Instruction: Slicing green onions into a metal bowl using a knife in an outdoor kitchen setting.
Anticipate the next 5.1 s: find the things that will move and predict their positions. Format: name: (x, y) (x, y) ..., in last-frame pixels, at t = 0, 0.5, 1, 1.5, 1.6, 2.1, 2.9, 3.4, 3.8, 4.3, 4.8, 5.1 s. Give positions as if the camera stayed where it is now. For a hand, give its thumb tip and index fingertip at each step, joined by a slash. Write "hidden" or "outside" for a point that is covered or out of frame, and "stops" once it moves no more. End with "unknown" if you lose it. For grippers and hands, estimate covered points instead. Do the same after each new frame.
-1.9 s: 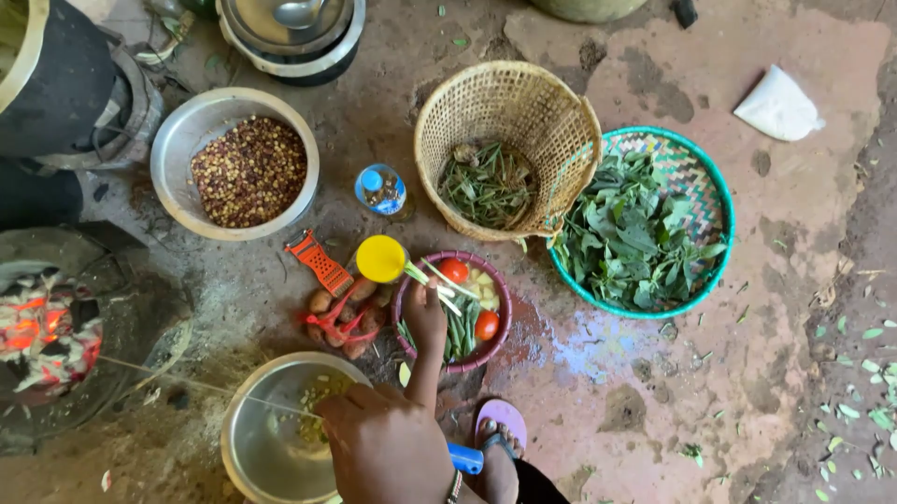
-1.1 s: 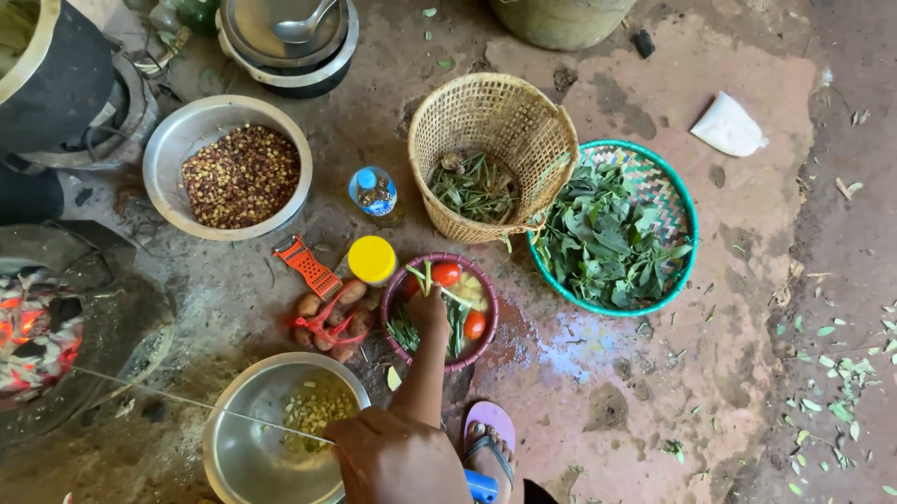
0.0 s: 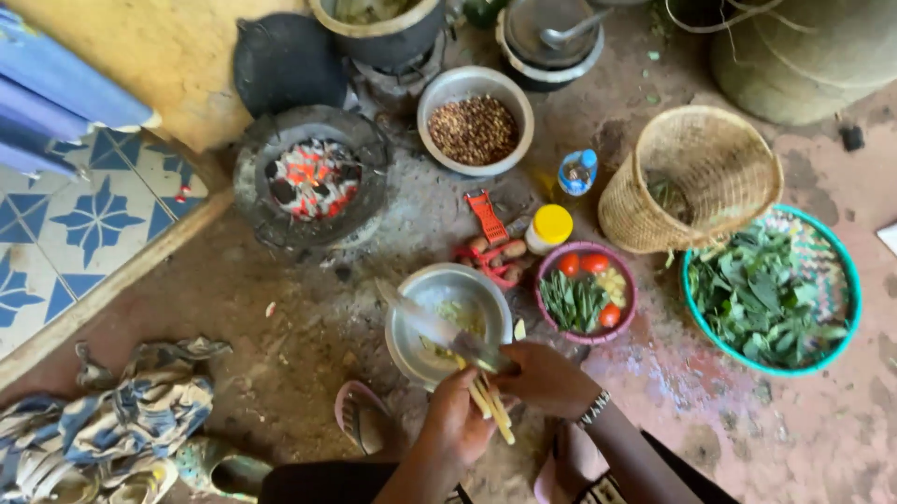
long knife with blue handle: (469, 347) (496, 328) (673, 299) (699, 306) (700, 308) (702, 313) (700, 325) (533, 308) (461, 327) (432, 372) (474, 367) (454, 381)
bunch of green onions: (481, 392) (440, 349) (396, 328) (415, 319) (415, 321) (421, 323) (423, 318) (445, 373) (431, 377) (441, 389) (445, 422) (454, 428)
left hand: (478, 363)/(484, 369) (428, 332)/(439, 331) (377, 302)/(405, 300) (419, 308)/(426, 299) (425, 318)/(430, 296) (432, 326)/(431, 303) (429, 317)/(428, 296) (428, 331)/(447, 326) (433, 364)/(435, 336) (441, 371)/(447, 353) (442, 374)/(451, 372) (451, 371)/(458, 366)
right hand: (492, 384)/(493, 381) (516, 369)/(510, 357) (681, 311)/(683, 322) (708, 320)/(715, 329) (710, 321)/(713, 331) (708, 324)/(700, 316) (704, 344)/(696, 320) (545, 340)/(534, 340) (477, 352)/(473, 355) (454, 360)/(455, 364) (494, 366)/(491, 369) (472, 380)/(474, 384)

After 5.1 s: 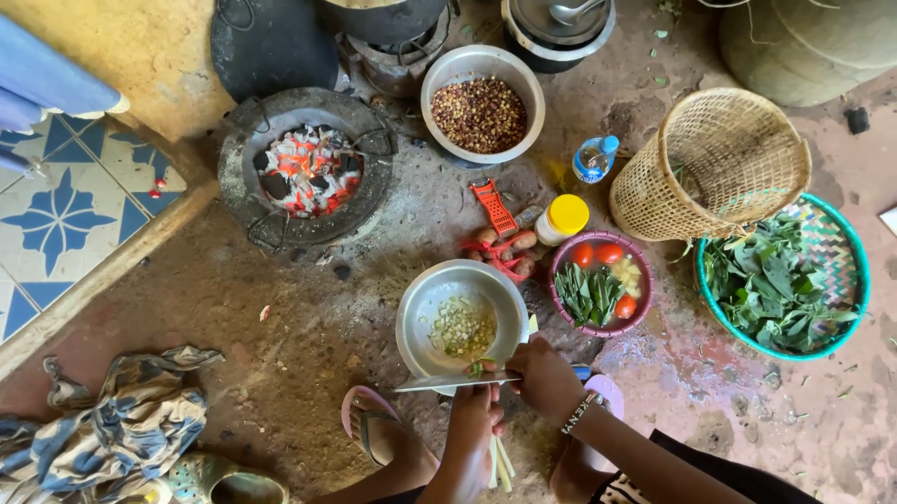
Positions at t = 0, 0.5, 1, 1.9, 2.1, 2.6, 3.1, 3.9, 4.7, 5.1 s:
long knife with blue handle: (491, 378) (490, 385) (515, 363) (502, 352) (488, 360) (508, 320) (486, 342) (497, 368) (501, 374) (521, 362)
bunch of green onions: (495, 437) (495, 441) (489, 430) (477, 410) (464, 379) (490, 362) (477, 367) (487, 388) (489, 395) (491, 400)
left hand: (493, 373)/(501, 369) (501, 398)/(507, 376) (498, 385)/(502, 360) (466, 374)/(464, 350) (467, 374)/(464, 346) (493, 364)/(477, 335) (471, 355)/(486, 368) (486, 374)/(489, 349) (493, 383)/(501, 366) (493, 376)/(495, 355)
right hand: (510, 378)/(512, 383) (509, 381)/(507, 389) (541, 368)/(537, 378) (510, 383)/(498, 387) (477, 405)/(480, 400) (486, 364)/(489, 362) (480, 372)/(495, 386) (512, 365)/(515, 365) (520, 370)/(521, 378) (541, 360)/(540, 367)

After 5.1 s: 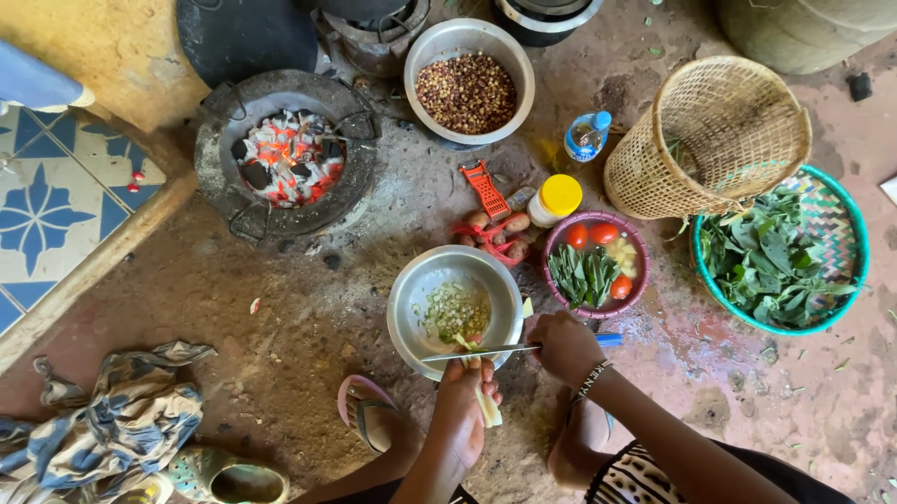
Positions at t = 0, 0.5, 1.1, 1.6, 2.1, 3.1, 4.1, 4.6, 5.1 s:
long knife with blue handle: (513, 347) (507, 367) (511, 335) (500, 328) (521, 323) (496, 320) (501, 364) (522, 354) (519, 368)
bunch of green onions: (481, 388) (490, 400) (474, 390) (458, 351) (472, 340) (455, 347) (475, 366) (476, 365) (487, 385)
left hand: (482, 364)/(484, 343) (500, 381)/(501, 364) (472, 362)/(466, 336) (466, 350)/(455, 326) (475, 336)/(487, 324) (446, 329)/(460, 328) (496, 364)/(502, 350) (490, 374)/(489, 347) (504, 376)/(506, 361)
right hand: (533, 345)/(532, 352) (517, 366)/(519, 377) (534, 351)/(528, 359) (474, 368)/(474, 374) (480, 351)/(479, 345) (494, 342)/(490, 342) (523, 354)/(519, 361) (539, 355)/(540, 365) (538, 367)/(535, 376)

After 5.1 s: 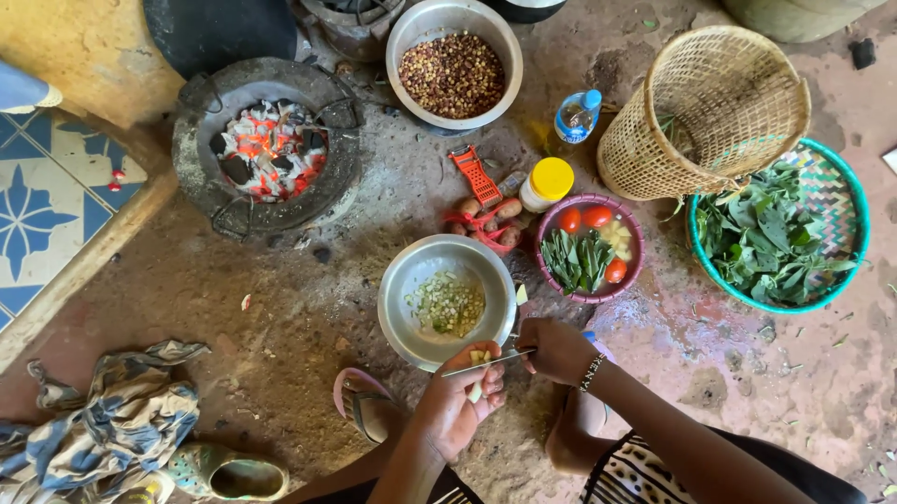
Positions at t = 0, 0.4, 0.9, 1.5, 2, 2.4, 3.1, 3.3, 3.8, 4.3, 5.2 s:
long knife with blue handle: (512, 356) (504, 329) (483, 331) (492, 327) (470, 354) (484, 347) (484, 363) (489, 359) (494, 349) (484, 358) (502, 361)
bunch of green onions: (476, 377) (460, 364) (443, 356) (452, 345) (467, 340) (456, 344) (470, 355) (473, 356) (466, 352) (455, 358) (474, 368)
left hand: (494, 367)/(495, 351) (466, 363)/(468, 330) (457, 354)/(440, 334) (460, 347)/(475, 336) (477, 358)/(468, 328) (468, 361)/(476, 332) (480, 383)/(490, 351) (484, 381)/(491, 357) (482, 374)/(486, 346) (484, 372)/(479, 353) (487, 382)/(507, 357)
right hand: (531, 354)/(528, 364) (529, 343)/(519, 353) (458, 367)/(459, 359) (467, 361)/(468, 365) (486, 336)/(485, 341) (498, 347)/(495, 343) (492, 358)/(494, 366) (497, 354)/(496, 359) (517, 346)/(512, 348) (503, 355)/(505, 365) (509, 356)/(509, 361)

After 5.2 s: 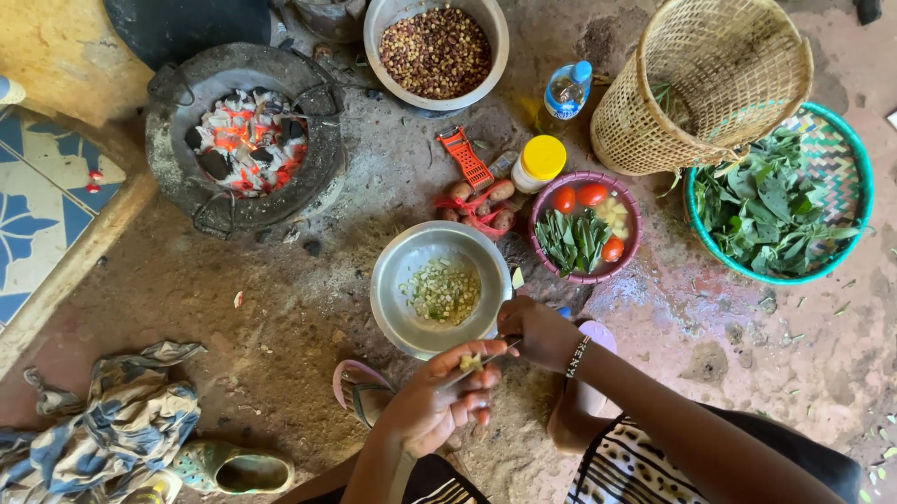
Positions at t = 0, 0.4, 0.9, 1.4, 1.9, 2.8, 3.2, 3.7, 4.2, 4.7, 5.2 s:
long knife with blue handle: (500, 351) (490, 334) (483, 347) (476, 356) (475, 356) (468, 359) (481, 348) (476, 352) (481, 361) (479, 350) (478, 369)
bunch of green onions: (469, 363) (452, 349) (447, 347) (459, 352) (458, 353) (450, 357) (448, 350) (439, 353) (457, 362) (441, 347) (457, 368)
left hand: (484, 376)/(503, 350) (462, 353)/(473, 333) (476, 353)/(479, 340) (488, 354)/(488, 334) (475, 350)/(482, 334) (476, 357)/(484, 342) (469, 354)/(480, 339) (470, 352)/(478, 338) (484, 367)/(501, 356) (461, 356)/(474, 339) (480, 375)/(493, 362)
right hand: (507, 346)/(507, 350) (507, 335)/(509, 343) (496, 350)/(497, 359) (493, 344)/(492, 353) (489, 335)/(494, 339) (483, 344)/(485, 345) (492, 342)/(496, 349) (497, 350)/(497, 354) (503, 355)/(488, 353) (502, 353)/(504, 357) (491, 364)/(488, 368)

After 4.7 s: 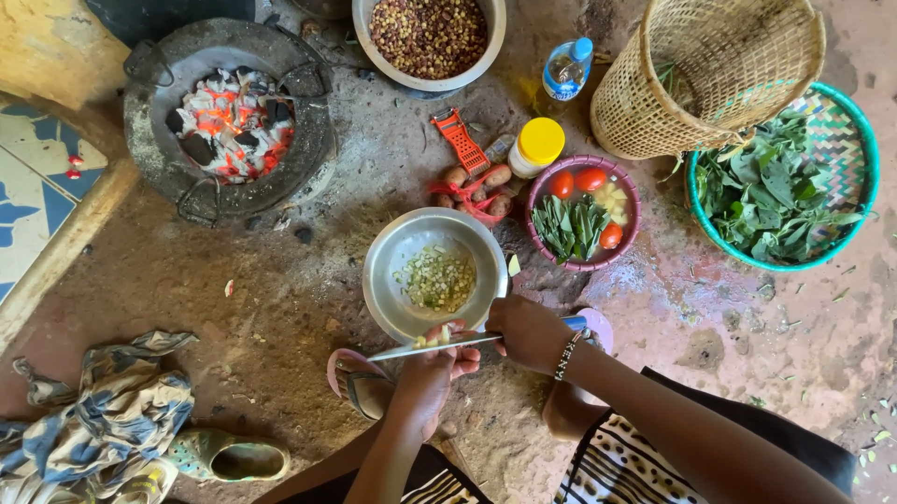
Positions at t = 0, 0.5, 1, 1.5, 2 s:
long knife with blue handle: (474, 339) (473, 358) (475, 349) (471, 342) (468, 344)
bunch of green onions: (435, 337) (451, 358) (452, 347) (442, 338) (443, 342)
left hand: (455, 346)/(468, 329) (474, 365)/(488, 353) (473, 366)/(487, 341) (459, 343)/(470, 331) (466, 348)/(469, 326)
right hand: (497, 341)/(499, 346) (485, 353)/(483, 358) (495, 344)/(496, 348) (491, 339)/(496, 347) (485, 332)/(484, 337)

